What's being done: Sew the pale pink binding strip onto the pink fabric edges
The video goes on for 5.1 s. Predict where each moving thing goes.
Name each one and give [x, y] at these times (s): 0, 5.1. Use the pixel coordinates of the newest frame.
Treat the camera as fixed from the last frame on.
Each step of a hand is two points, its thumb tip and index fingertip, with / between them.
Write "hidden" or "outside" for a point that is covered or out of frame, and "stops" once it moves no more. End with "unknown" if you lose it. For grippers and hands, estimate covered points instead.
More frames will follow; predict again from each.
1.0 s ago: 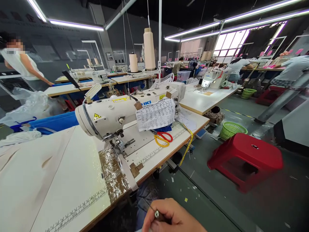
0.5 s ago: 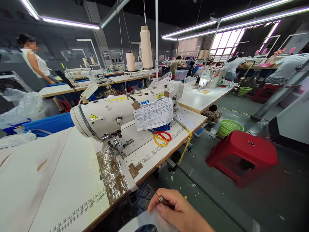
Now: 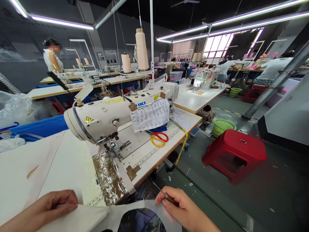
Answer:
sheer pale pink fabric piece: [113, 214] [120, 173]

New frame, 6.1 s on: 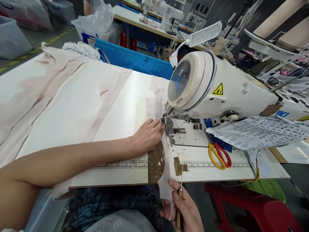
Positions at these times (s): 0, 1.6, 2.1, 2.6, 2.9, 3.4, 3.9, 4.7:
wooden-handled awl: [181, 193] hidden hidden [182, 195] [182, 160] [171, 142] [171, 141] [169, 139]
sheer pale pink fabric piece: [168, 158] [166, 160] [175, 169] [161, 170] [167, 163] [161, 152] [161, 153] [159, 150]
pale pink binding strip: [173, 166] [173, 166] [173, 166] [173, 166] [174, 144] [169, 132] stops
left hand: [160, 134]/[160, 132] [162, 145]/[162, 136] [160, 137]/[163, 132] [161, 124]/[161, 127] [163, 126]/[161, 128] [164, 125]/[162, 127] [165, 125]/[161, 127] [158, 123]/[161, 124]

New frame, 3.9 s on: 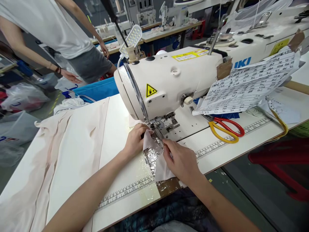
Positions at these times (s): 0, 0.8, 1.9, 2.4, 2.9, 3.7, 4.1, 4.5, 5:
wooden-handled awl: [165, 145] [163, 143] [196, 206] [202, 202] [208, 199] [186, 174] [181, 167] [178, 163] [173, 158]
sheer pale pink fabric piece: [161, 161] [159, 159] [171, 182] [183, 188] [185, 189] [170, 179] [167, 174] [166, 172] [163, 169]
pale pink binding strip: [160, 137] [159, 135] [176, 167] [176, 167] [176, 167] [171, 156] [169, 155] [167, 151] [164, 146]
left hand: [152, 132]/[151, 135] [147, 133]/[150, 133] [152, 140]/[156, 138] [153, 147]/[158, 138] [151, 144]/[156, 135] [150, 140]/[156, 137] [148, 139]/[155, 134] [150, 141]/[156, 137] [151, 143]/[156, 139]
right hand: [167, 146]/[162, 142] [165, 146]/[161, 141] [201, 206]/[186, 201] unknown

